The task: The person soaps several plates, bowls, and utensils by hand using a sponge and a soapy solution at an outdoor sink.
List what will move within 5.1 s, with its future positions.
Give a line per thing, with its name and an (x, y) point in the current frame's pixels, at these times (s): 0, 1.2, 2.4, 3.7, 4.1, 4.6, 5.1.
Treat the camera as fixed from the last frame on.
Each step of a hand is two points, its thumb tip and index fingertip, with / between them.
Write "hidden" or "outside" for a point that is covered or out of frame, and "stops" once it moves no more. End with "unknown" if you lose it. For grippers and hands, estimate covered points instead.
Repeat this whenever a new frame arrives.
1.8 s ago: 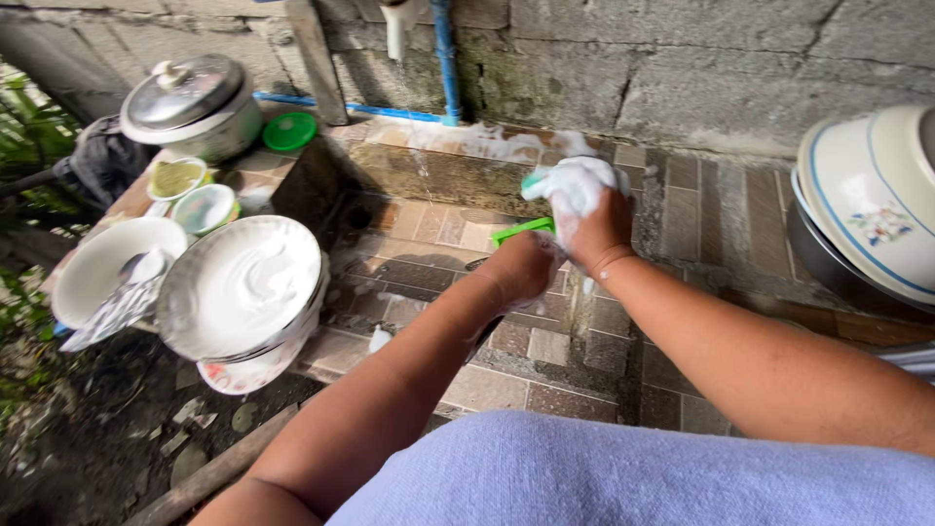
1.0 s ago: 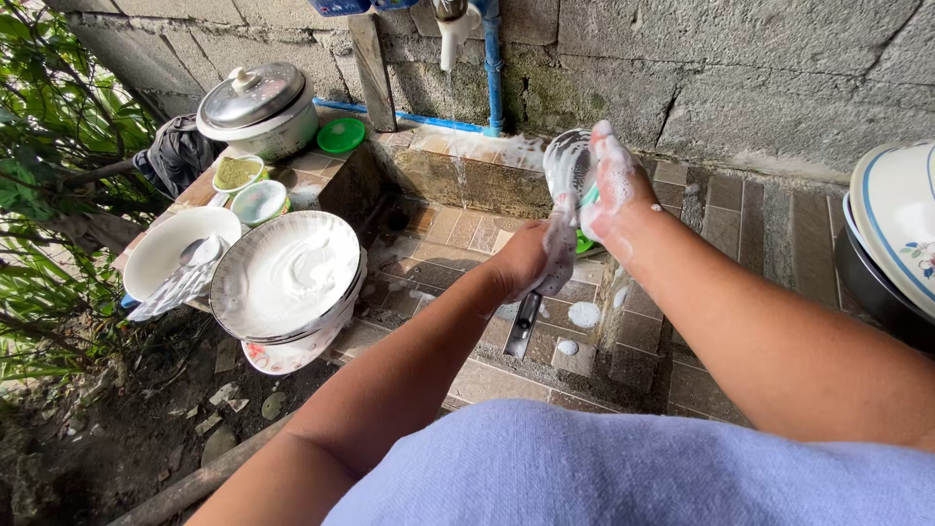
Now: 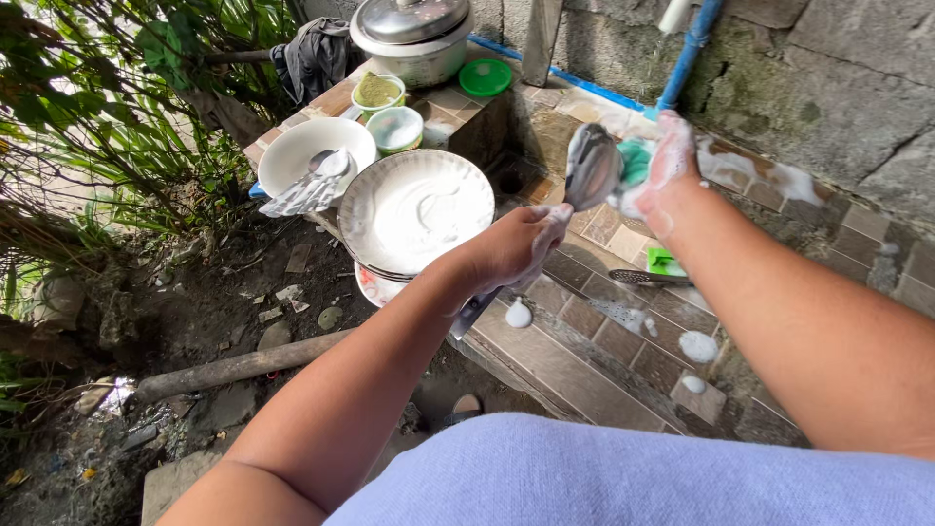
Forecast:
green sponge: (633, 162) (425, 110) (545, 17) hidden (495, 2) outside outside
large slotted metal spoon: (541, 234) (314, 132) (448, 122) (423, 102) (447, 84) (420, 69) (411, 54)
left hand: (568, 209)/(562, 245) (301, 119)/(330, 152) (455, 108)/(458, 127) (428, 75)/(429, 136) (450, 58)/(470, 75) (424, 89)/(402, 138) (415, 79)/(394, 130)
right hand: (666, 114)/(638, 132) (426, 102)/(433, 91) (518, 4)/(522, 12) outside outside outside outside

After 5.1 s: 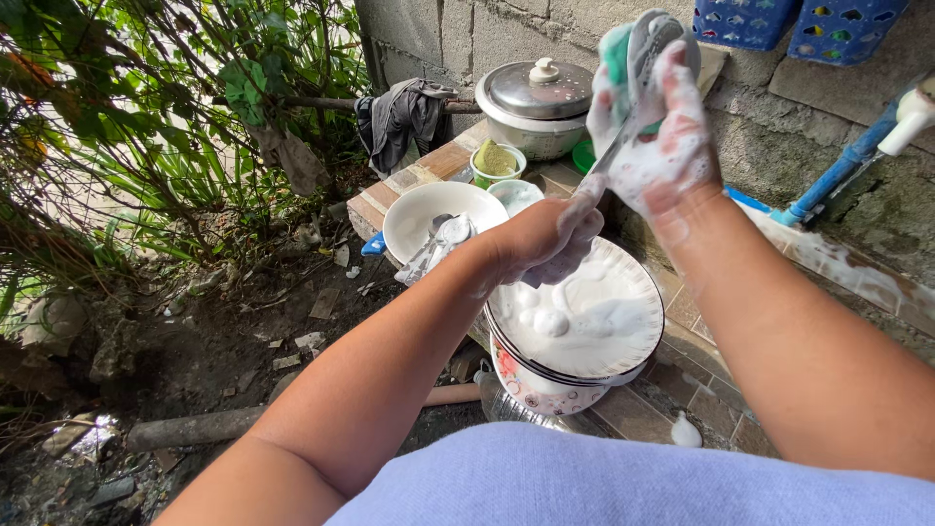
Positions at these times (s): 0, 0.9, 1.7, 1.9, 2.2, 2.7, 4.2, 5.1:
green sponge: (619, 61) hidden (706, 207) (658, 91) hidden hidden (562, 153) (509, 237)
large slotted metal spoon: (603, 164) (593, 190) (606, 221) (611, 203) (610, 204) (594, 207) (563, 151) (440, 162)
left hand: (598, 187)/(566, 235) (577, 223)/(553, 262) (575, 248)/(536, 271) (589, 233)/(563, 262) (582, 237)/(561, 266) (567, 235)/(543, 272) (540, 165)/(568, 200) (452, 152)/(459, 165)
right hand: (680, 62)/(649, 56) (694, 34)/(657, 65) (700, 101)/(684, 127) (717, 77)/(673, 110) (701, 81)/(669, 132) (713, 112)/(679, 106) (584, 113)/(587, 127) (501, 244)/(493, 230)

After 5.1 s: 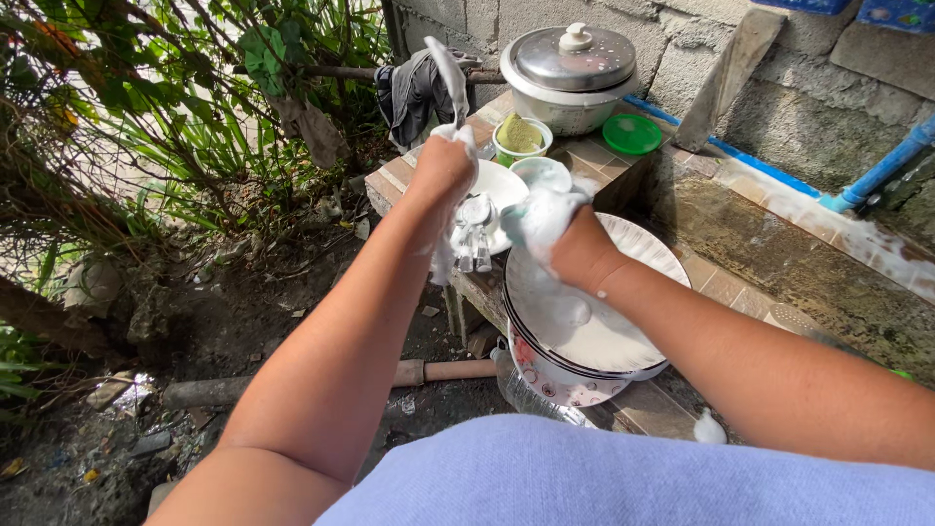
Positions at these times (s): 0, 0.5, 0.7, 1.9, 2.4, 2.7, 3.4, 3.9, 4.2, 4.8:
green sponge: (529, 219) (553, 180) (555, 190) (828, 318) outside outside outside outside (901, 333) hidden
large slotted metal spoon: (456, 139) (455, 222) (458, 225) (445, 263) stops
metal tongs with perforated tips: (809, 392) (809, 392) (809, 392) (809, 392) (809, 392) (792, 392) (931, 356) outside (891, 324) (874, 301)
left hand: (469, 127)/(477, 141) (454, 245)/(441, 222) (466, 244)/(452, 218) (784, 316)/(772, 297) (763, 397)/(744, 367) (731, 394)/(719, 374) (866, 340)/(847, 343) (917, 369)/(892, 369) (832, 356)/(806, 339) (828, 359)/(814, 366)
right hand: (520, 227)/(512, 212) (584, 196)/(562, 181) (564, 203)/(559, 197) (843, 295)/(831, 299) outside outside outside outside (912, 303)/(890, 308) (778, 281)/(766, 300)

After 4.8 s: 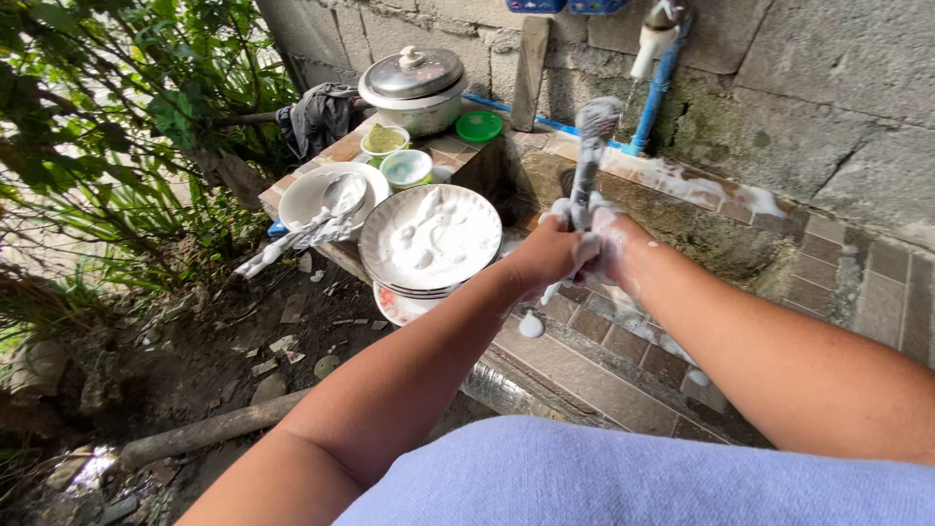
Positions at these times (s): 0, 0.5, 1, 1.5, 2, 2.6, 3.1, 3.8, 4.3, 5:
green sponge: hidden hidden (617, 119) (570, 158) (563, 182) (618, 141) (612, 150) (634, 151) (574, 168) (598, 180)
metal tongs with perforated tips: (586, 183) (533, 160) (542, 164) (538, 158) (560, 165) (571, 198) (565, 218) (565, 219) (580, 190) (581, 215)
left hand: (602, 242)/(599, 252) (515, 228)/(500, 236) (534, 211)/(549, 229) (530, 199)/(547, 213) (550, 211)/(570, 220) (552, 216)/(551, 236) (533, 242)/(538, 267) (521, 252)/(528, 258) (552, 236)/(557, 253) (548, 258)/(559, 266)
right hand: (570, 197)/(561, 211) (559, 159)/(537, 173) (628, 116)/(597, 118) (567, 139)/(551, 167) (583, 160)/(562, 175) (686, 80)/(645, 130) (618, 101)/(617, 118) (702, 101)/(674, 118) (551, 161)/(541, 192) (600, 137)/(583, 161)

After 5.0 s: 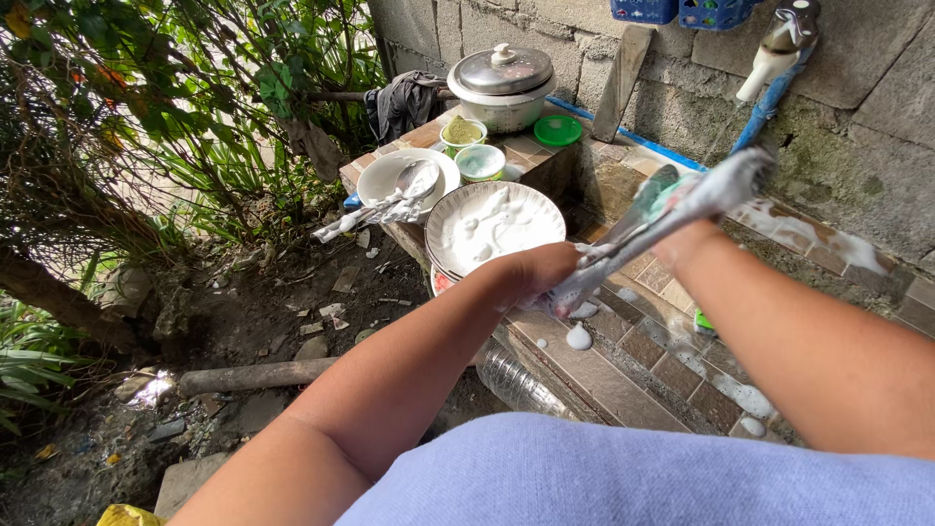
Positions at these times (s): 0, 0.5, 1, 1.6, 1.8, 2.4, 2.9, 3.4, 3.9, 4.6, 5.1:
green sponge: (668, 200) (670, 198) (657, 181) (642, 161) (627, 165) (635, 269) (609, 315) (579, 326) (656, 218) (518, 141) (499, 162)
metal tongs with perforated tips: (643, 234) (649, 239) (639, 222) (594, 188) (579, 192) (520, 187) (531, 192) (510, 206) (485, 179) (414, 128) (386, 128)
left hand: (599, 271)/(610, 282) (595, 278)/(625, 268) (602, 274)/(601, 286) (592, 230)/(576, 260) (566, 223)/(549, 257) (522, 218)/(523, 246) (530, 227)/(528, 253) (514, 233)/(508, 261) (492, 206)/(499, 231) (430, 144)/(441, 161) (402, 151)/(414, 164)
right hand: (678, 155)/(654, 178) (707, 147)/(685, 165) (681, 151)/(666, 165) (674, 127)/(658, 143) (676, 123)/(656, 139) (638, 243)/(633, 257) (611, 310)/(619, 297) (586, 334)/(573, 316) (673, 197)/(665, 200) (517, 126)/(518, 129) (504, 173)/(499, 169)

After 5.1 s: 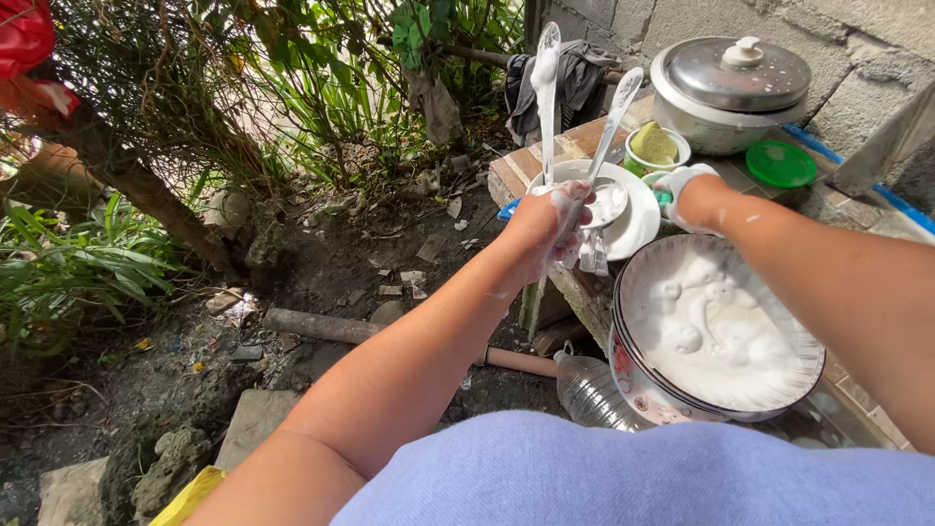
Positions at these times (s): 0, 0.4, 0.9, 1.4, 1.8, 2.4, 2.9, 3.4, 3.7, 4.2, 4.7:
green sponge: (662, 190) (665, 198) (624, 176) (673, 198) (712, 193) (698, 179) (679, 107) (707, 158) (779, 184) (712, 198) (678, 196)
metal tongs with perforated tips: (573, 149) (580, 146) (608, 141) (715, 151) (678, 203) (654, 186) (612, 179) (603, 182) (533, 140) (579, 197) (580, 199)
left hand: (586, 183)/(594, 201) (590, 172)/(601, 193) (633, 184)/(636, 213) (658, 241)/(647, 245) (611, 264)/(601, 262) (578, 234)/(575, 227) (540, 221)/(537, 222) (515, 208)/(514, 206) (486, 195)/(479, 192) (543, 241)/(518, 210) (562, 237)/(520, 201)
right hand: (666, 205)/(658, 197) (673, 201)/(657, 192) (628, 166)/(613, 188) (727, 155)/(693, 173) (794, 155)/(754, 172) (797, 149)/(744, 170) (747, 64)/(688, 99) (741, 90)/(721, 108) (844, 141)/(819, 149) (735, 171)/(712, 184) (673, 199)/(711, 191)

